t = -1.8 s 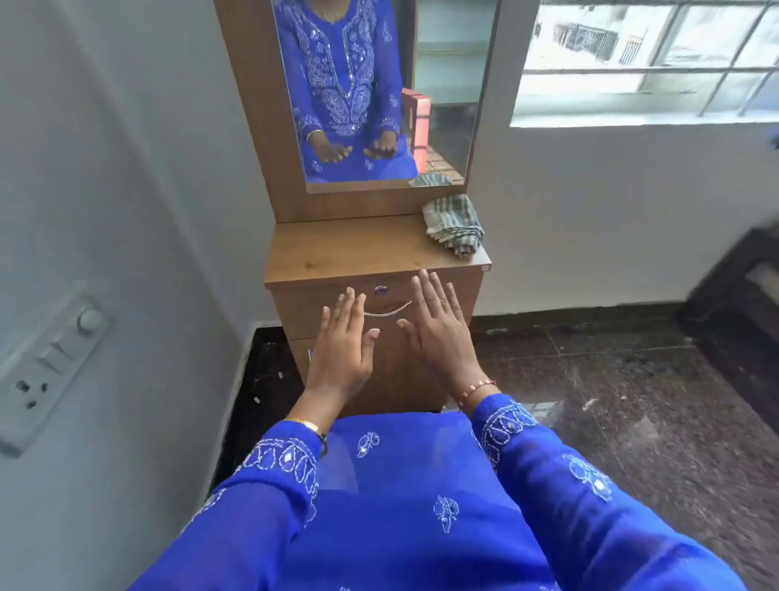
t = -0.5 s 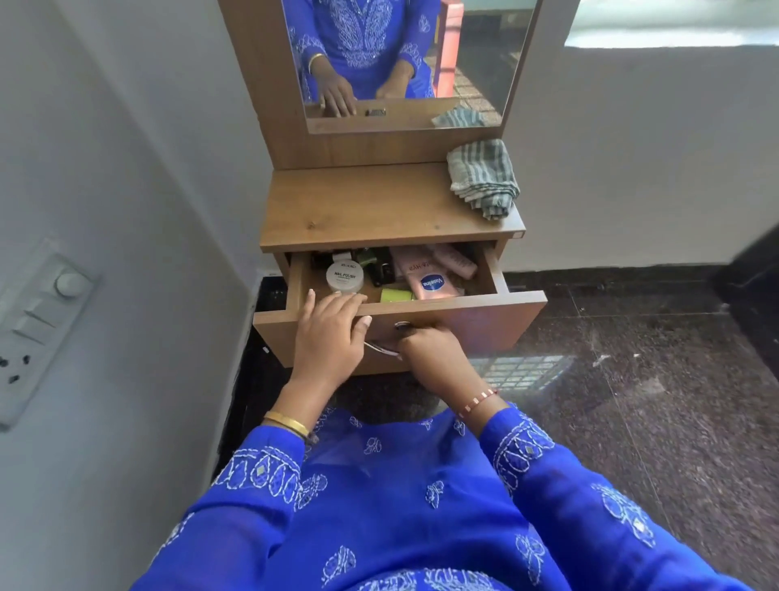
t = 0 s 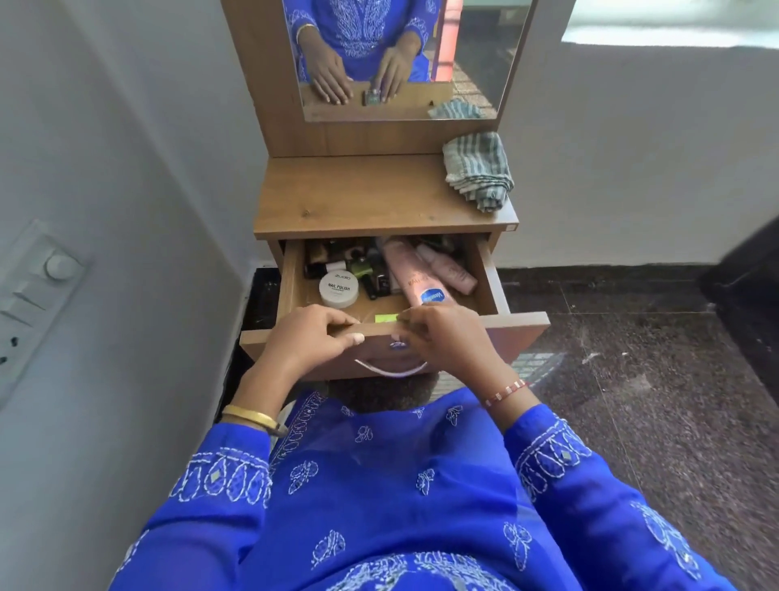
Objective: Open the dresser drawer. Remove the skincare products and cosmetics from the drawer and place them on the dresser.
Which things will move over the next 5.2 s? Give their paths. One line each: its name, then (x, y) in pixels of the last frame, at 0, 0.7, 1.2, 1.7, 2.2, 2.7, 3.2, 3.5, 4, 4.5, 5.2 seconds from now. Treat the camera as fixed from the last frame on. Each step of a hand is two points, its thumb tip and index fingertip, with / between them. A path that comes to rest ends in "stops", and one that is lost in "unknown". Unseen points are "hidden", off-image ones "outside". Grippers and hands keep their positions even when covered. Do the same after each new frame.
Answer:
wooden dresser drawer: (393, 305) (397, 342) stops
pink Vaseline lotion tube: (415, 274) (415, 274) (412, 314) (407, 305) (350, 303) (354, 306) (294, 225) (288, 203) (298, 192) (288, 185) (288, 185)
small pink bottle: (448, 269) (448, 269) (448, 269) (448, 269) (448, 269) (437, 303) (344, 206) (320, 182) (321, 168) stops
left hand: (362, 331)/(359, 318) (361, 414)/(372, 397) (381, 323)/(383, 339) (378, 318)/(384, 337) (353, 302)/(347, 299) (353, 302)/(345, 295) (286, 215)/(273, 200) (275, 190)/(269, 177) (284, 176)/(276, 170) (258, 172)/(241, 158) (315, 283)/(328, 276)
right hand: (395, 328)/(398, 312) (402, 401)/(412, 382) (411, 322)/(429, 298) (401, 329)/(426, 289) (400, 305)/(391, 293) (446, 308)/(453, 307) (341, 212)/(368, 194) (313, 191)/(343, 179) (329, 169)/(332, 172) (341, 174)/(345, 168) (355, 305)/(357, 290)

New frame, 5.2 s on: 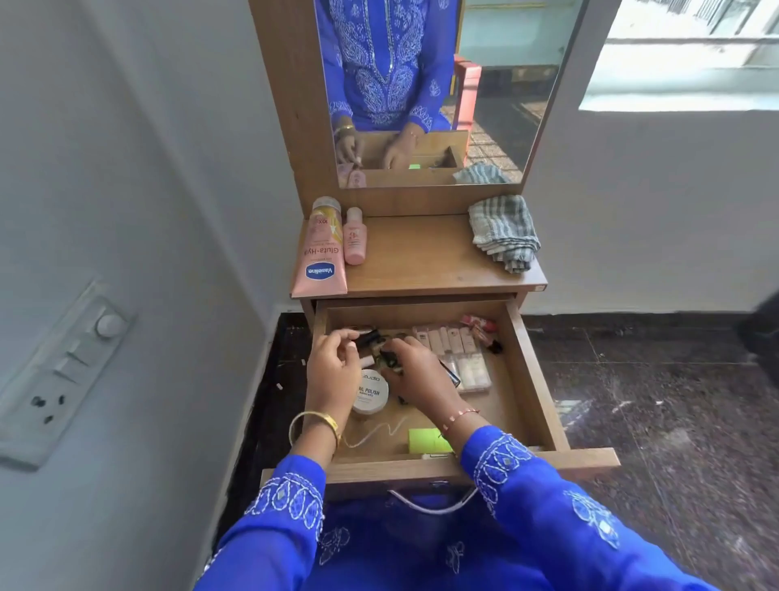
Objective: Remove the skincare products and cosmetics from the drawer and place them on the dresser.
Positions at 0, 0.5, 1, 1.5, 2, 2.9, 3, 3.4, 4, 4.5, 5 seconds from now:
nude nail polish with black cap: hidden (396, 341) (362, 339) (359, 344) (359, 346) (376, 210) stops
green nail polish with black cap: (393, 375) (393, 375) (393, 375) (391, 372) (390, 373) (402, 220) (402, 214) (398, 208) stops
left hand: (346, 345)/(358, 337) (377, 359)/(382, 333) (362, 351)/(355, 333) (365, 353)/(361, 349) (368, 352)/(364, 349) (384, 207)/(377, 198) (381, 202)/(374, 195) (378, 199)/(378, 192) (373, 192)/(373, 169) (389, 323)/(395, 308) (398, 356)/(407, 345)
right hand: (384, 365)/(385, 349) (414, 340)/(407, 335) (406, 356)/(416, 371) (386, 399)/(390, 377) (397, 381)/(401, 379) (410, 194)/(411, 202) (408, 187)/(409, 193) (402, 189)/(400, 183) (416, 199)/(414, 193) (442, 335)/(448, 337) (442, 357)/(452, 354)

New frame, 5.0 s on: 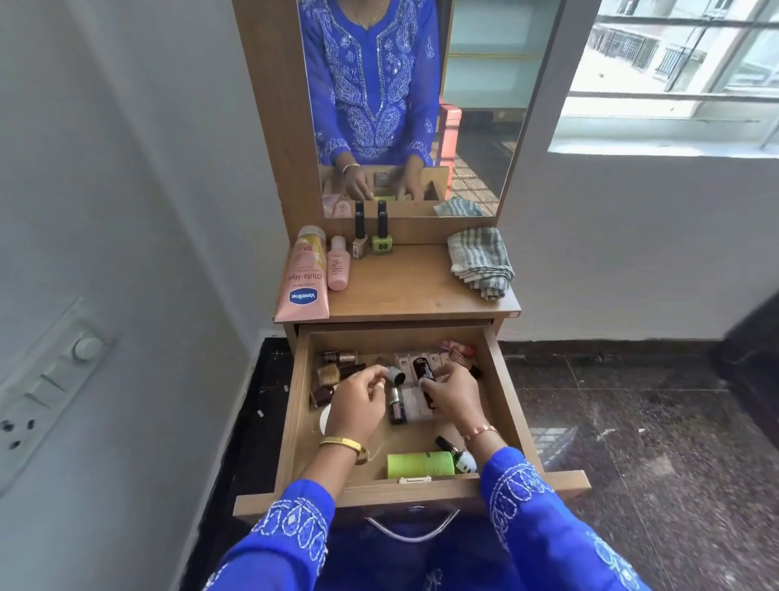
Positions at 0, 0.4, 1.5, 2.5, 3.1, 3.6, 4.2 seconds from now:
black cosmetic tube: (426, 380) (391, 382) (360, 388) (358, 247) stops
clear bottle with grey cap: (394, 375) (396, 372) (400, 363) (394, 251) (386, 245) stops
left hand: (378, 380)/(387, 370) (383, 362)/(377, 365) (364, 368)/(354, 365) (366, 241)/(354, 227) (369, 240)/(352, 221) (354, 299)/(356, 289) (370, 379)/(380, 376)
right hand: (422, 381)/(432, 378) (395, 386)/(390, 382) (401, 366)/(404, 360) (398, 246)/(397, 234) (385, 243)/(389, 226) (412, 316)/(417, 306) (392, 410)/(403, 399)

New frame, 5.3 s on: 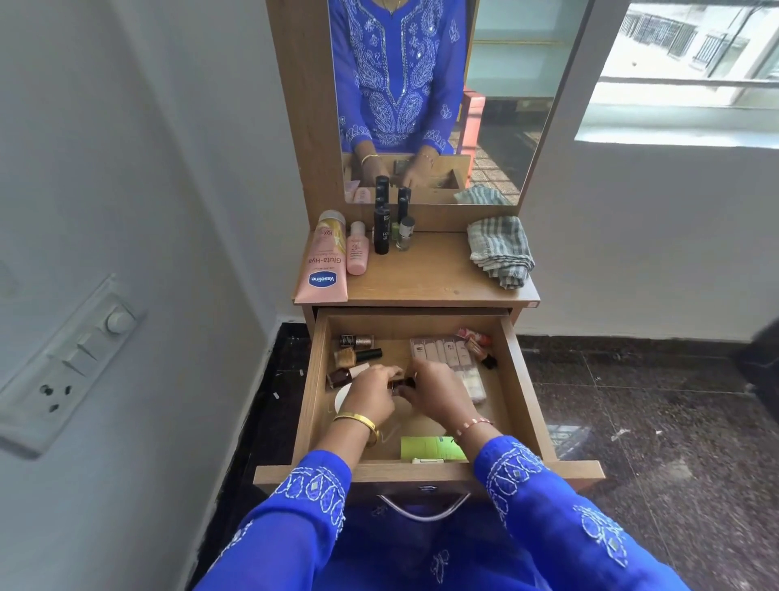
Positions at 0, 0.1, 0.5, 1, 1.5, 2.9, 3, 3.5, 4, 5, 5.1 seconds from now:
glittery nail polish with dark cap: (400, 383) (402, 381) (367, 351) (325, 346) (339, 342) (383, 243) stops
maroon nail polish with white cap: (347, 375) (347, 375) (347, 375) (347, 375) (369, 352) (405, 236) stops
round white nail polish remover jar: (343, 400) (343, 400) (343, 400) (343, 400) (343, 400) (343, 400) (343, 400) (343, 400) (356, 402) (351, 356) (348, 354)
mustard nail polish with black cap: (353, 357) (353, 357) (353, 357) (353, 357) (353, 357) (353, 357) (353, 357) (353, 357) (353, 357) (372, 359) (374, 360)
left hand: (383, 386)/(400, 365) (388, 386)/(405, 369) (365, 359)/(356, 334) (335, 353)/(324, 339) (350, 350)/(338, 333) (388, 251)/(379, 231) (388, 252)/(375, 227) (368, 284)/(371, 269) (331, 353)/(338, 340) (338, 347)/(335, 344) (333, 346)/(332, 342)
right hand: (399, 384)/(409, 375) (400, 380)/(411, 374) (396, 349)/(396, 360) (365, 379)/(365, 371) (385, 343)/(387, 342) (409, 227)/(408, 220) (410, 227)/(408, 218) (402, 315)/(398, 312) (353, 419)/(371, 390) (379, 347)/(375, 348) (382, 358)/(377, 349)

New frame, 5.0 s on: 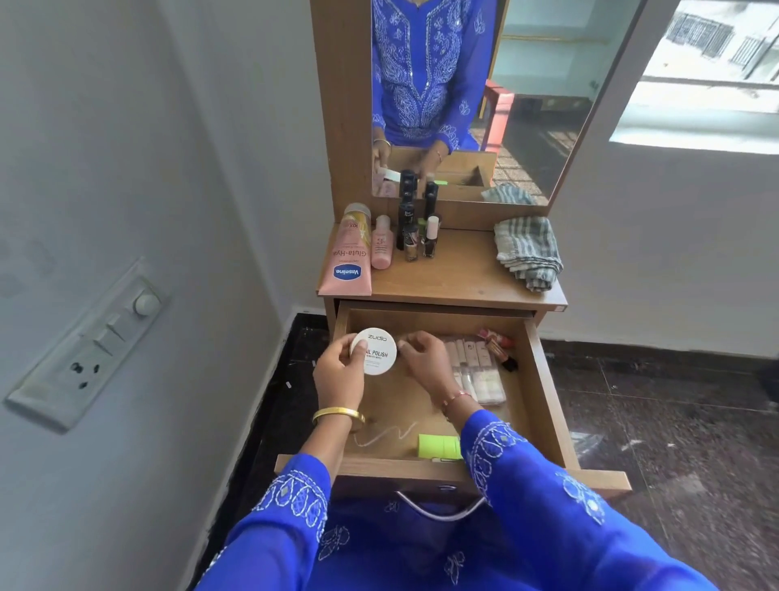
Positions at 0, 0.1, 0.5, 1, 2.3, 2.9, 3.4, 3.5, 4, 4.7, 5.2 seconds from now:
round white nail polish remover jar: (374, 351) (371, 349) (371, 349) (370, 348) (467, 253) (457, 246) stops
mustard nail polish with black cap: (393, 355) (394, 355) (400, 357) (402, 345) (479, 224) stops
brown nail polish with shiny dark cap: hidden hidden hidden hidden hidden hidden hidden hidden (375, 335) (381, 348) (392, 356)
left hand: (361, 341)/(357, 337) (356, 340)/(354, 335) (355, 339)/(351, 335) (356, 338)/(352, 334) (467, 248)/(449, 256) (456, 258)/(461, 249) (409, 297)/(409, 286) (392, 316)/(396, 304) (336, 341)/(340, 330) (347, 341)/(353, 330) (385, 335)/(383, 333)
right hand: (401, 343)/(396, 344) (402, 354)/(397, 345) (398, 366)/(391, 354) (404, 350)/(403, 350) (493, 204)/(485, 201) (495, 217)/(494, 200) (472, 289)/(468, 283) (456, 322)/(451, 317) (389, 346)/(385, 329) (384, 356)/(388, 357) (392, 369)/(400, 356)

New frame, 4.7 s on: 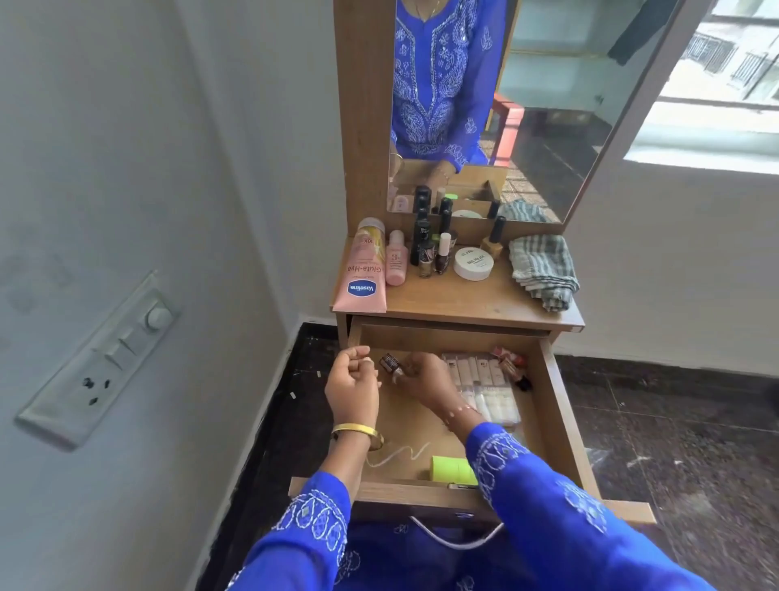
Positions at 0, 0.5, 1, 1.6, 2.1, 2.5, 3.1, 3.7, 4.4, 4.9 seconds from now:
brown nail polish with shiny dark cap: (393, 366) (407, 375) (431, 380) (434, 375) (471, 269) (491, 264) (498, 266) stops
small pink lipstick with black cap: (516, 375) (516, 375) (501, 367) (481, 355) (509, 260) stops
left hand: (362, 360)/(368, 349) (401, 354)/(398, 351) (427, 362)/(426, 357) (433, 362)/(429, 356) (479, 257)/(472, 247) (502, 262)/(499, 247) (500, 268)/(494, 247) (490, 266)/(486, 250) (448, 374)/(455, 364) (452, 403)/(449, 401)
right hand: (397, 374)/(401, 375) (407, 390)/(416, 377) (517, 380)/(510, 362) (483, 357)/(482, 351) (524, 252)/(522, 244) (513, 247)/(509, 244) (514, 249)/(511, 246) (529, 247)/(528, 237) (512, 383)/(506, 373) (488, 396)/(512, 390)

